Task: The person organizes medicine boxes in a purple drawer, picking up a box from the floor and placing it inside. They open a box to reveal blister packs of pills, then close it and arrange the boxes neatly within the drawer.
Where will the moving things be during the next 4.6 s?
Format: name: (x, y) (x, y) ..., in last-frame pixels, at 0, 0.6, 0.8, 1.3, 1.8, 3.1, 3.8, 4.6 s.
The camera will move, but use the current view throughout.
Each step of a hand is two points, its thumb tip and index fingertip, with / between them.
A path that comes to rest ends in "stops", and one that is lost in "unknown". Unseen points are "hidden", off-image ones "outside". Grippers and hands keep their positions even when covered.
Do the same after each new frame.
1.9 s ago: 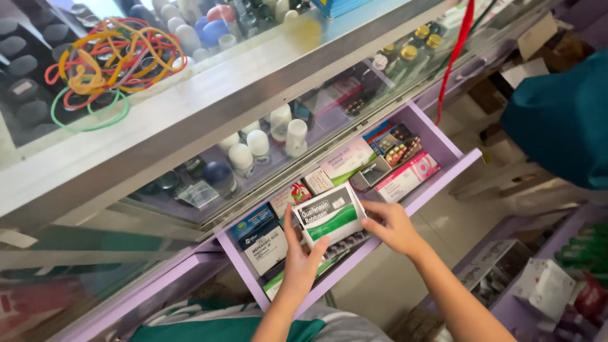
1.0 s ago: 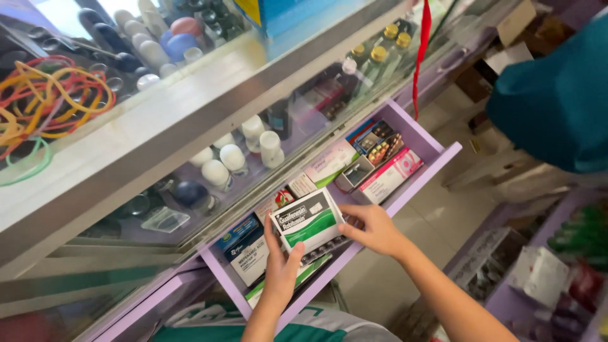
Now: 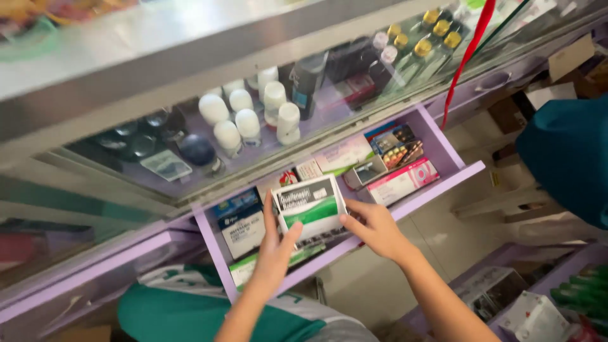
green and white Robitussin box: (310, 209) (306, 212) (307, 211) (307, 209) (298, 206) (209, 284) (210, 275) (247, 249)
left hand: (298, 225)/(269, 192) (288, 222)/(265, 197) (285, 220)/(265, 197) (285, 223)/(266, 198) (277, 218)/(260, 194) (179, 307)/(165, 275) (176, 300)/(156, 266) (215, 270)/(198, 233)
right hand: (341, 218)/(340, 206) (338, 217)/(340, 209) (337, 214)/(339, 207) (339, 214)/(340, 207) (332, 207)/(333, 202) (253, 267)/(245, 253) (262, 261)/(255, 254) (298, 239)/(289, 234)

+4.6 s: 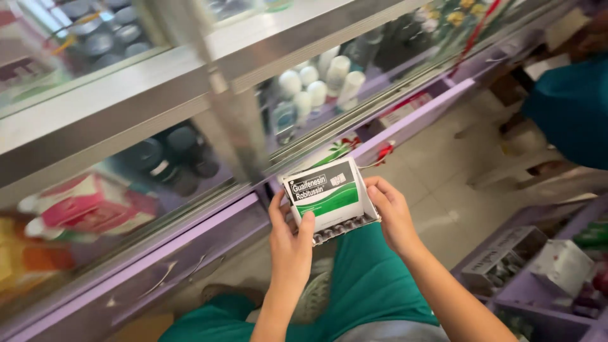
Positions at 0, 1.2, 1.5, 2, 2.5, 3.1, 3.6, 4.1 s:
green and white Robitussin box: (328, 199) (396, 154) (403, 178) (400, 206) (351, 188) (342, 186) (345, 182) (344, 187)
left hand: (309, 214)/(285, 189) (377, 161)/(358, 142) (384, 187)/(361, 166) (385, 226)/(355, 204) (341, 200)/(319, 180) (337, 201)/(306, 169) (341, 201)/(336, 165) (334, 190)/(338, 163)
right hand: (371, 188)/(358, 188) (428, 151)/(416, 151) (437, 170)/(424, 166) (433, 190)/(421, 185) (376, 179)/(371, 175) (363, 186)/(362, 175) (363, 186)/(358, 176) (367, 190)/(366, 184)

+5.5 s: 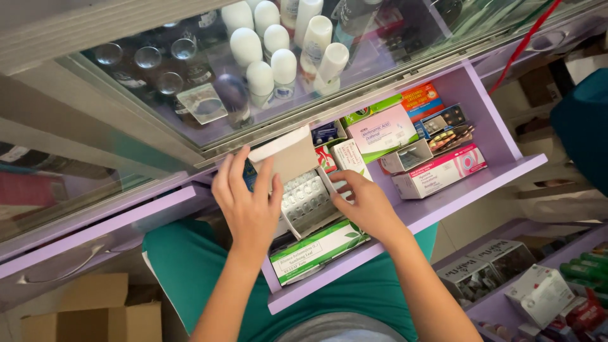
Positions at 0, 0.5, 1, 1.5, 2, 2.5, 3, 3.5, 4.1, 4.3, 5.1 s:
green and white Robitussin box: (302, 194) (285, 193) (278, 194) (271, 195) (276, 190) (259, 195) stops
blister pack of red capsules: hidden hidden hidden hidden hidden hidden (297, 214) (300, 207) (332, 190) (351, 190) (329, 205)
blister pack of red capsules: hidden hidden hidden hidden hidden hidden hidden (288, 245) (313, 240) (294, 232) (287, 231)
blister pack of red capsules: hidden hidden hidden hidden hidden hidden hidden hidden (298, 266) (280, 258) (275, 251)
blister pack of red capsules: hidden hidden hidden hidden hidden hidden hidden hidden (274, 220) (255, 222) hidden
left hand: (274, 175)/(268, 158) (302, 215)/(281, 174) (302, 244)/(282, 179) (300, 245)/(282, 180) (299, 245)/(283, 180) (313, 224)/(270, 175) (285, 232)/(294, 173) (268, 207)/(290, 170) (295, 227)/(304, 192) (276, 226)/(287, 183) (266, 217)/(276, 188)
right hand: (333, 198)/(330, 178) (316, 219)/(303, 191) (317, 225)/(294, 186) (315, 228)/(292, 184) (320, 220)/(308, 191) (338, 194)/(342, 169) (314, 270)/(307, 213) (313, 245)/(331, 195) (341, 225)/(357, 183) (369, 210)/(396, 171) (316, 191)/(315, 178)

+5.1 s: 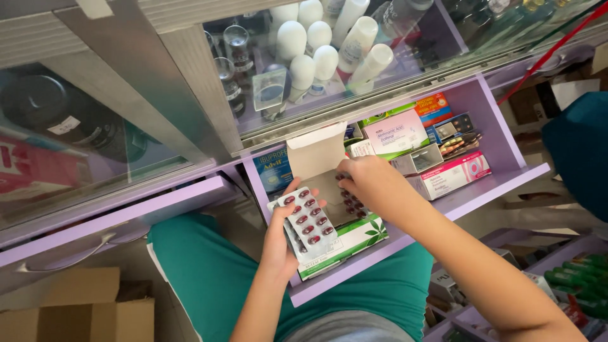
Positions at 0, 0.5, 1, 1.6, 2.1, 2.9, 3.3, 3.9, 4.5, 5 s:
blister pack of red capsules: (352, 198) (349, 194) (328, 196) (329, 179) (337, 182) (352, 189) (348, 185) (352, 187) (352, 187) (348, 189)
right hand: (341, 184)/(340, 171) (337, 181)/(350, 160) (342, 194)/(354, 176) (331, 199)/(334, 192) (332, 195)/(349, 188) (348, 185)/(365, 172) (348, 190)/(357, 186) (352, 185)/(368, 178) (352, 190)/(364, 186) (351, 189)/(360, 190)

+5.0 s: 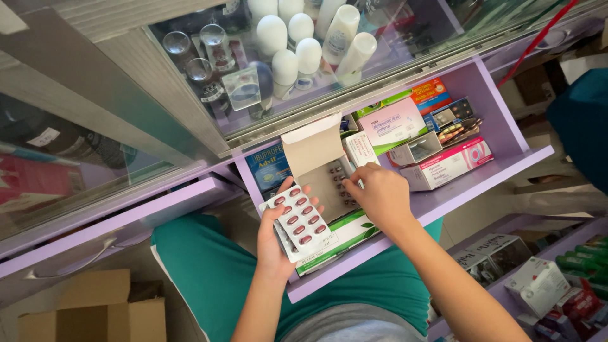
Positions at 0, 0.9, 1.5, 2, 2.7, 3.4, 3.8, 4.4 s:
blister pack of red capsules: (299, 220) (318, 212) (326, 218) (348, 182) (337, 182) (334, 175) hidden hidden
blister pack of red capsules: (287, 239) (302, 239) (301, 237) (297, 227) (298, 227) (317, 218) (348, 176) (333, 186)
blister pack of red capsules: hidden (277, 212) (280, 210) (274, 205) (274, 205) (289, 214) (299, 216) (299, 216)
left hand: (282, 206)/(293, 178) (298, 207)/(302, 180) (295, 204)/(305, 182) (277, 198)/(296, 177) (278, 199)/(296, 177) (306, 213)/(307, 187) (298, 212)/(297, 178) (296, 212)/(296, 178)
right hand: (346, 184)/(356, 184) (323, 223)/(332, 206) (348, 209)/(344, 212) (355, 182)/(362, 183) (344, 183)/(357, 179) (329, 219)/(336, 211) (370, 176)/(368, 175) (335, 183)/(340, 181)

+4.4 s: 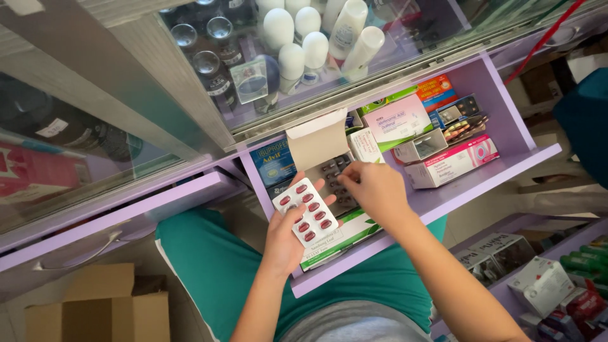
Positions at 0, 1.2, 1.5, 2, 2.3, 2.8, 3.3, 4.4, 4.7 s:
green and white Robitussin box: (326, 172) (330, 176) (329, 176) (330, 175) (328, 175) (331, 175) (340, 168) (333, 164) (330, 164)
blister pack of red capsules: (305, 212) (349, 183) (343, 181) (338, 179) (335, 184) (335, 184) hidden hidden hidden
left hand: (303, 207)/(303, 173) (287, 203)/(294, 175) (295, 201)/(301, 173) (295, 201)/(301, 173) (292, 193)/(293, 177) (310, 181)/(288, 150) (311, 166)/(314, 138) (317, 196)/(309, 171) (315, 196)/(311, 173)
right hand: (341, 179)/(347, 177) (364, 183)/(366, 184) (353, 179)/(356, 179) (337, 190)/(344, 190) (357, 174)/(370, 171) (363, 177)/(362, 161) (365, 170)/(364, 154) (366, 179)/(360, 163) (362, 183)/(359, 165)

